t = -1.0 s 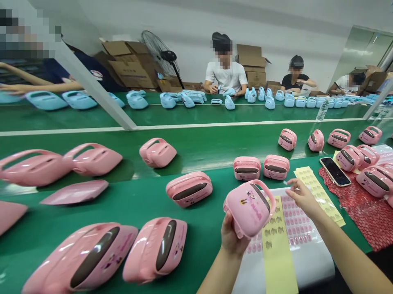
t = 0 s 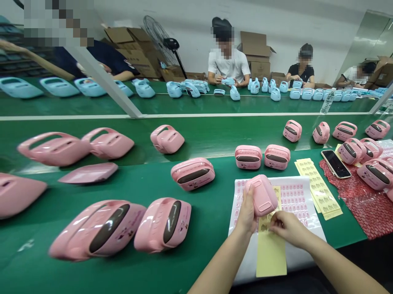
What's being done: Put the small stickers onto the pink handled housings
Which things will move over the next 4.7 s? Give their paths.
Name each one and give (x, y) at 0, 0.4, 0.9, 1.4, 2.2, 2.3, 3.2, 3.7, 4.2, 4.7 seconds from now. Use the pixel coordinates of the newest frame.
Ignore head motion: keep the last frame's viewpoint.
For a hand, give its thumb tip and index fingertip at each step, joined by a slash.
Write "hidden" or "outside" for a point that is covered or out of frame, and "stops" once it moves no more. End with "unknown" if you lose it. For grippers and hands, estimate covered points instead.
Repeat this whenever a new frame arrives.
pink handled housing: (261, 195) (260, 198) (265, 194) (268, 194) (273, 196) stops
yellow sticker sheet: (271, 237) (274, 236) (286, 223) (290, 224) stops
left hand: (255, 183)/(257, 182) (255, 185)/(256, 183) (258, 182)/(259, 179) (260, 181)/(261, 178) (268, 184)/(265, 177) stops
right hand: (272, 231)/(270, 232) (272, 219)/(267, 216) (281, 211)/(277, 213) (287, 205)/(290, 206) (277, 193)/(281, 195) (278, 194)/(281, 195) (281, 205)/(281, 204) (280, 196)/(281, 189) (280, 193)/(279, 189) (279, 191)/(277, 190)

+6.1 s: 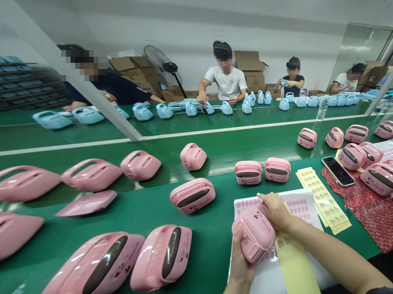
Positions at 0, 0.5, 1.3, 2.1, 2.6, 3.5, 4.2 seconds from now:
pink handled housing: (254, 234) (243, 219) (246, 221) (251, 224) (248, 226) (246, 226) (244, 227)
left hand: (241, 225)/(245, 214) (227, 222)/(241, 202) (232, 222)/(243, 203) (239, 223)/(250, 207) (239, 226)/(252, 206) (237, 226)/(251, 207) (232, 221)/(244, 210)
right hand: (261, 202)/(256, 196) (259, 211)/(268, 200) (258, 215)/(265, 197) (270, 208)/(269, 189) (265, 225)/(258, 219) (266, 227)/(258, 215) (267, 224)/(258, 209)

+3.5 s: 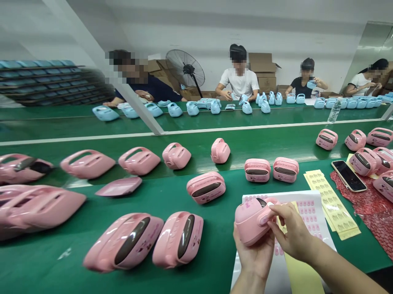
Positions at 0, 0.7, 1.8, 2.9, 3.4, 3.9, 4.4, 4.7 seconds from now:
pink handled housing: (254, 220) (252, 221) (283, 226) (348, 146) (302, 138) (314, 147) stops
pink handled housing: (286, 170) (286, 170) (286, 170) (286, 170) (286, 170) (292, 168) (269, 219) (271, 214)
left hand: (245, 219)/(259, 203) (241, 214)/(252, 205) (282, 248)/(277, 212) (287, 230)/(283, 203) (276, 215)/(281, 211) (275, 208)/(274, 198) (254, 223)/(270, 201) (265, 203)/(265, 194)
right hand: (273, 222)/(266, 209) (274, 219)/(267, 204) (289, 221)/(270, 202) (316, 167)/(320, 153) (307, 142)/(315, 135) (304, 163)/(304, 148) (289, 204)/(290, 200) (291, 221)/(293, 222)

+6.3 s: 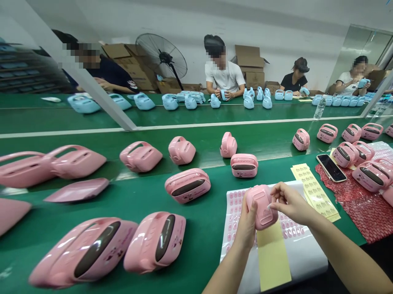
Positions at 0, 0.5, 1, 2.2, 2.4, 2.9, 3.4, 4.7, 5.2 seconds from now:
left hand: (254, 198)/(256, 186) (255, 200)/(255, 187) (255, 200)/(254, 187) (262, 199)/(256, 187) (255, 195)/(254, 186) (258, 195)/(255, 184) (258, 196)/(256, 184) (269, 208)/(258, 187) (268, 205)/(256, 187)
right hand: (270, 207)/(272, 197) (269, 206)/(268, 196) (271, 210)/(266, 209) (275, 216)/(275, 227) (278, 220)/(276, 231) (272, 201)/(273, 204) (271, 202)/(274, 206) (273, 202)/(264, 199) (271, 202)/(265, 203)

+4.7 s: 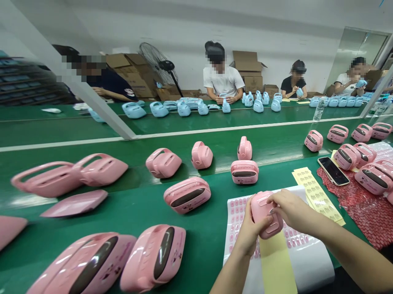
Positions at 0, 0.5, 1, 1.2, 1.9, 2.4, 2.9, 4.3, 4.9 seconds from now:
pink handled housing: (266, 214) (265, 212) (266, 217) (264, 218) (222, 224) (219, 220) (230, 217) (261, 235) (262, 237)
left hand: (272, 216)/(260, 194) (271, 212)/(258, 194) (270, 218)/(256, 197) (267, 220)/(256, 198) (199, 229)/(212, 210) (202, 226)/(215, 204) (217, 221)/(235, 198) (255, 262)/(250, 212) (257, 266)/(250, 215)
right hand: (275, 210)/(266, 206) (274, 209)/(268, 211) (271, 198)/(276, 175) (289, 181)/(291, 170) (250, 201)/(244, 191) (243, 206)/(251, 191) (246, 209)/(255, 198) (267, 221)/(253, 201) (268, 224)/(253, 209)

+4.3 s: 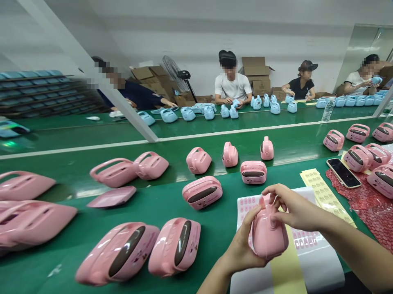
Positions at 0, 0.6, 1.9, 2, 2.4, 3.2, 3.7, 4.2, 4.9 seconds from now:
pink handled housing: (269, 229) (270, 232) (292, 137) (301, 139) stops
pink handled housing: (267, 149) (267, 149) (267, 149) (267, 149) (268, 140) (259, 206) (261, 204) (269, 207) (268, 207)
right hand: (275, 218)/(261, 198) (276, 221)/(262, 206) (287, 135)/(290, 133) (277, 138)/(282, 133) (287, 145)/(287, 143) (284, 219)/(282, 222) (286, 231)/(291, 230) (273, 207)/(278, 208) (273, 207)/(277, 209)

